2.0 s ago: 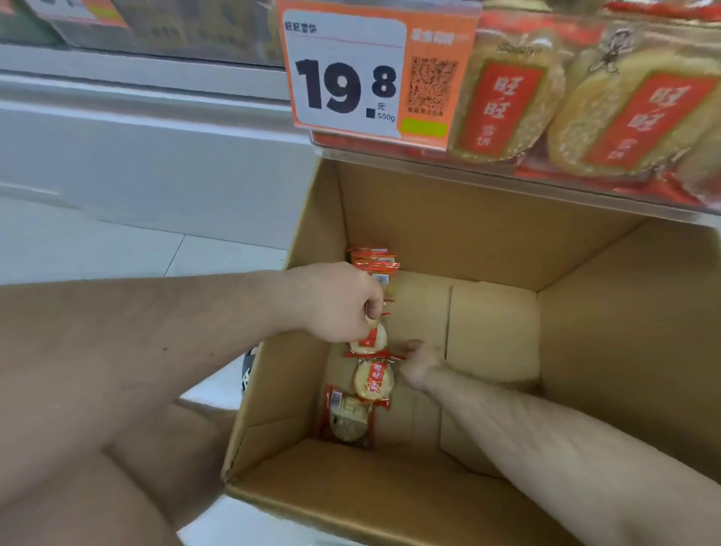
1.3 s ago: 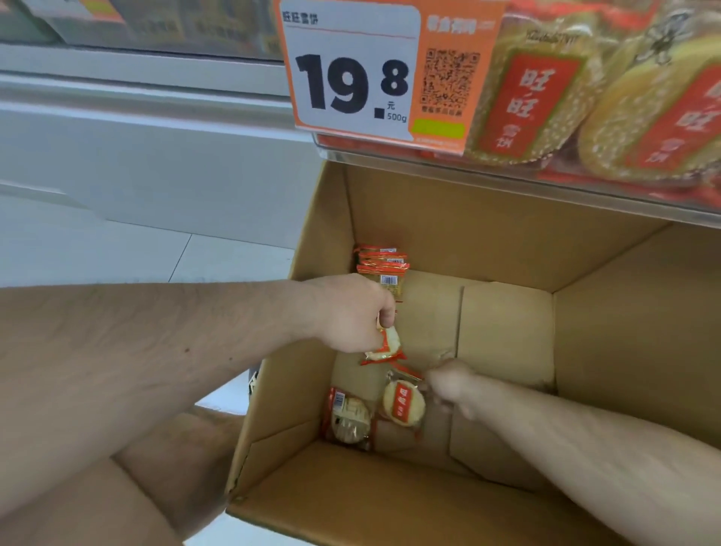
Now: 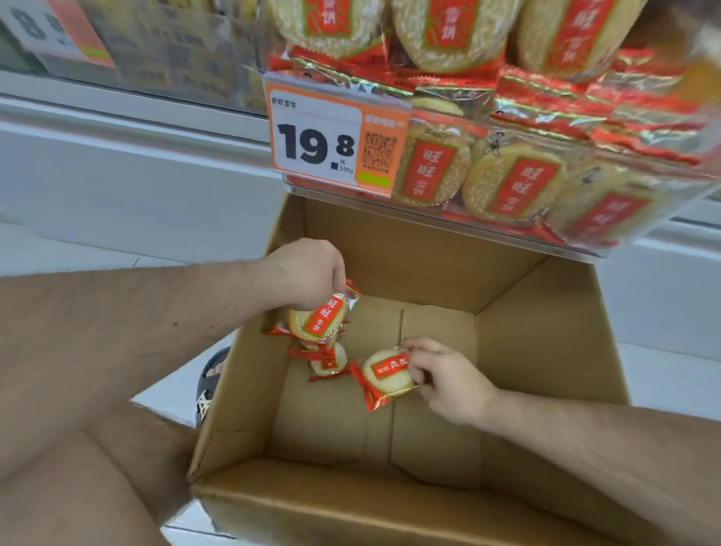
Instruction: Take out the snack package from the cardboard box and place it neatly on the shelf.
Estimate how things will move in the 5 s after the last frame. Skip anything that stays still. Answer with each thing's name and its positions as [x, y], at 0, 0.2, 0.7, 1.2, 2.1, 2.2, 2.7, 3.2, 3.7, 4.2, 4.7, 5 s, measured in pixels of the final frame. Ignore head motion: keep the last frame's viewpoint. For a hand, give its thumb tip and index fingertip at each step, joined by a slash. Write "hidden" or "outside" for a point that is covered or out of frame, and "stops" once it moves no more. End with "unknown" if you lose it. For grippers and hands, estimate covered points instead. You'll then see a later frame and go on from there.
red-edged rice cracker packet: [317, 320] [345, 324] [427, 332] [354, 351] [372, 323] [385, 315] [432, 352] hidden hidden hidden hidden hidden
red-edged rice cracker packet: [389, 373] [433, 354] [477, 427] [389, 401] [432, 367] [458, 374] [502, 371] [496, 324] [490, 310] [561, 195] outside [574, 31]
left hand: [320, 281]/[343, 291] [342, 280]/[366, 296] [425, 283]/[436, 254] [370, 306]/[398, 296] [382, 274]/[397, 285] [400, 266]/[414, 274] [477, 276]/[497, 292] [475, 319]/[507, 245] [467, 329]/[516, 227] [537, 213]/[570, 73] [464, 146]/[480, 112] [465, 144]/[484, 110]
right hand: [422, 386]/[425, 384] [472, 361]/[485, 377] [531, 327]/[561, 362] [409, 415]/[408, 405] [444, 367]/[442, 343] [466, 370]/[468, 343] [473, 326]/[498, 290] [516, 248]/[518, 271] [521, 223]/[529, 234] [570, 211]/[598, 207] outside [602, 7]/[614, 19]

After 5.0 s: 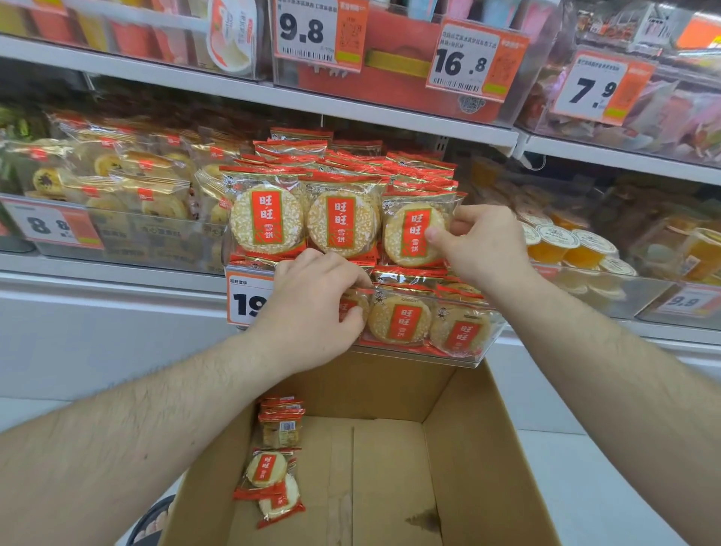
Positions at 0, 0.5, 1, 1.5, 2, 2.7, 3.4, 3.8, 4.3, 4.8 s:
red-edged rice cracker packet: [266, 469] [266, 469] [266, 469] [266, 469] [276, 463] [275, 404] [284, 410] [335, 411] hidden hidden
red-edged rice cracker packet: [279, 496] [279, 496] [279, 496] [279, 496] [279, 496] [275, 490] [314, 498] [372, 427] [438, 360] [540, 215]
left hand: [361, 299]/[370, 278] [362, 295]/[371, 281] [374, 356]/[380, 354] [274, 423]/[281, 419] [268, 419]/[279, 410] [268, 393]/[289, 362] [281, 408]/[306, 373] [339, 435]/[375, 383] [438, 370]/[490, 269] [438, 276]/[428, 254]
right hand: [426, 223]/[436, 225] [425, 230]/[425, 238] [404, 288]/[418, 267] [311, 471]/[305, 470] [291, 487]/[283, 485] [283, 477]/[307, 475] [313, 494]/[318, 485] [372, 425]/[368, 416] [450, 361]/[477, 281] [546, 224]/[558, 176]

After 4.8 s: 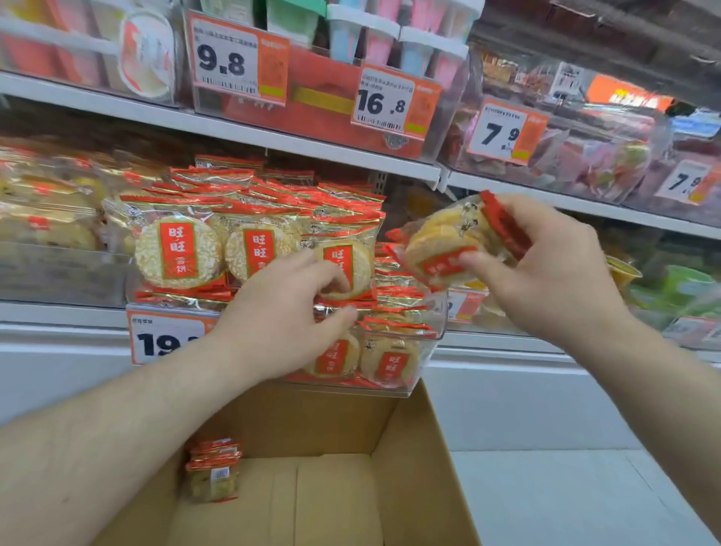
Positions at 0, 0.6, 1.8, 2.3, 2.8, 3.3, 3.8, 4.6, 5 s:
red-edged rice cracker packet: [448, 250] [400, 222] [395, 247] [391, 250] stops
red-edged rice cracker packet: hidden hidden hidden hidden hidden [213, 464] [197, 492] [207, 478] [216, 496]
red-edged rice cracker packet: hidden hidden hidden hidden hidden hidden hidden [231, 464] [287, 492]
left hand: [358, 309]/[350, 287] [341, 334]/[331, 325] [336, 336]/[328, 330] [328, 338]/[322, 323] [208, 476]/[222, 463] [203, 479]/[209, 459] [201, 482]/[204, 460] [202, 482]/[215, 457] [203, 515]/[234, 459]
right hand: [454, 258]/[463, 213] [408, 217]/[396, 193] [388, 229]/[383, 201] [387, 218]/[380, 214] [263, 472]/[252, 478] [220, 479]/[227, 463] [218, 515]/[217, 502] [240, 470]/[236, 472] [312, 477]/[311, 488]

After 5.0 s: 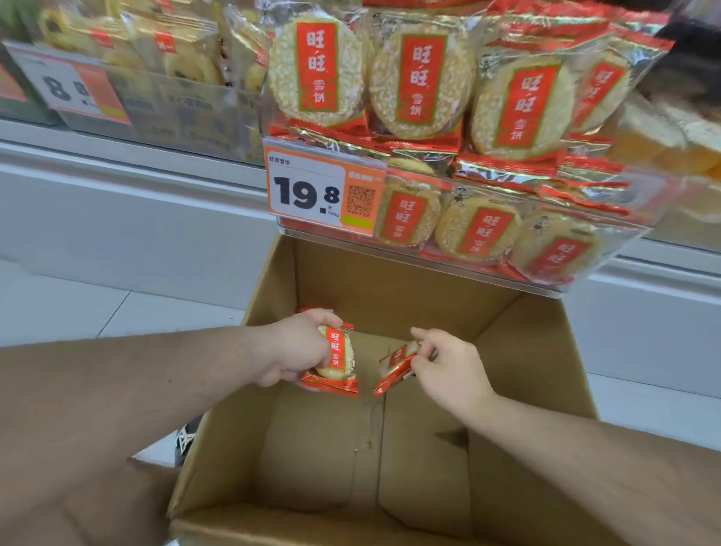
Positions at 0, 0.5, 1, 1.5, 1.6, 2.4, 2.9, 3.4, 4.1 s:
red-edged rice cracker packet: [335, 353] [388, 324] [418, 280] hidden hidden hidden hidden hidden hidden
red-edged rice cracker packet: [398, 365] [468, 325] [476, 292] [494, 271] [508, 268] [679, 37] [599, 93] [593, 102] [617, 93]
left hand: [325, 366]/[349, 326] [371, 343]/[404, 297] [459, 310]/[449, 221] [499, 282]/[533, 111] [509, 288]/[595, 107] [476, 209]/[484, 182] [464, 207]/[481, 182] [465, 198]/[486, 179] [353, 325]/[363, 331]
right hand: [422, 357]/[423, 367] [502, 360]/[526, 379] [515, 354]/[523, 356] [574, 287]/[575, 236] [534, 283]/[557, 173] [716, 37]/outside [604, 78]/[611, 4] [603, 90]/[607, 30] [396, 337]/[386, 341]

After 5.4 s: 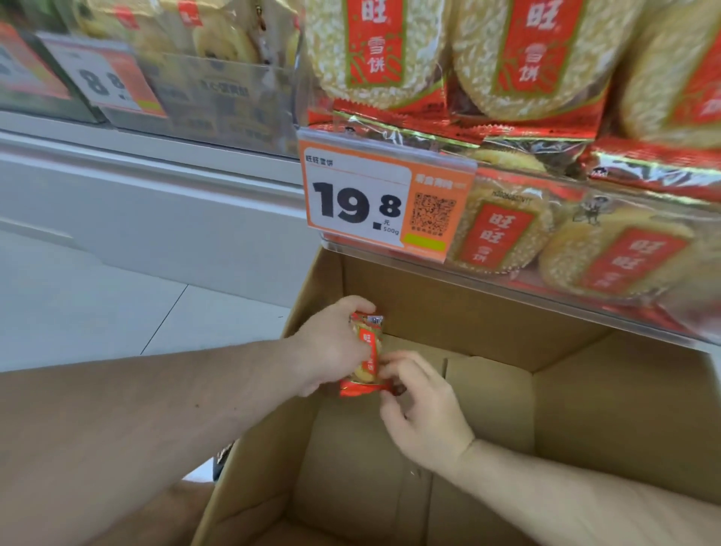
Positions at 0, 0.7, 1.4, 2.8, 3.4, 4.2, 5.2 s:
red-edged rice cracker packet: [365, 356] [349, 326] [451, 390] hidden hidden hidden hidden
red-edged rice cracker packet: hidden [375, 336] [588, 406] outside outside outside outside
left hand: [370, 347]/[381, 303] [349, 337]/[374, 296] [445, 417]/[489, 338] [615, 217]/[655, 154] [614, 234]/[657, 176] [612, 221]/[659, 176] [475, 223]/[480, 176]
right hand: [394, 392]/[383, 379] [389, 347]/[378, 330] [661, 471]/[701, 533] unknown

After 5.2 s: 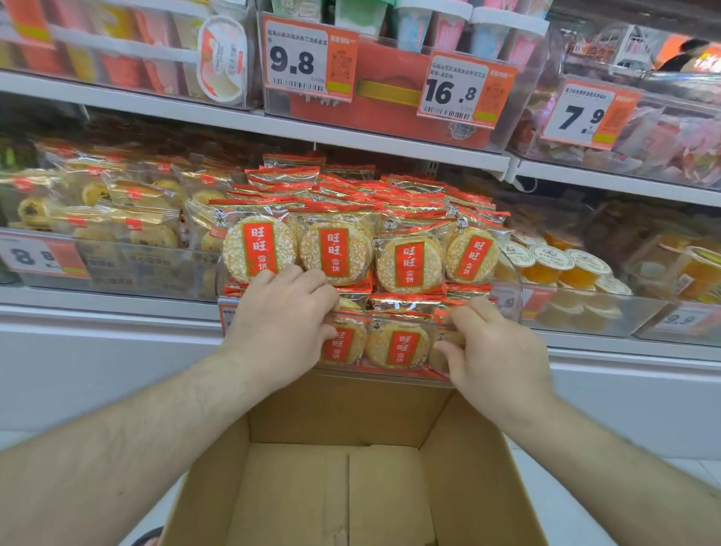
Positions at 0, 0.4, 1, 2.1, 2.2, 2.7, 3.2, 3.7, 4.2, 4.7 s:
clear plastic bin of rice crackers: [363, 334] [365, 293] stops
left hand: [326, 339]/[322, 315] [347, 274]/[340, 255] [349, 270]/[344, 255] [341, 199]/[350, 172] [340, 202]/[351, 176] [370, 201]/[370, 161] [381, 207]/[375, 174] [333, 185]/[325, 159] [341, 191]/[339, 162] [353, 202]/[356, 179]
right hand: [442, 356]/[453, 332] [432, 289]/[443, 274] [420, 285]/[429, 273] [344, 200]/[361, 170] [340, 202]/[359, 171] [412, 209]/[442, 174] [396, 201]/[410, 175] [338, 188]/[344, 165] [408, 197]/[419, 183] [398, 197]/[408, 172]

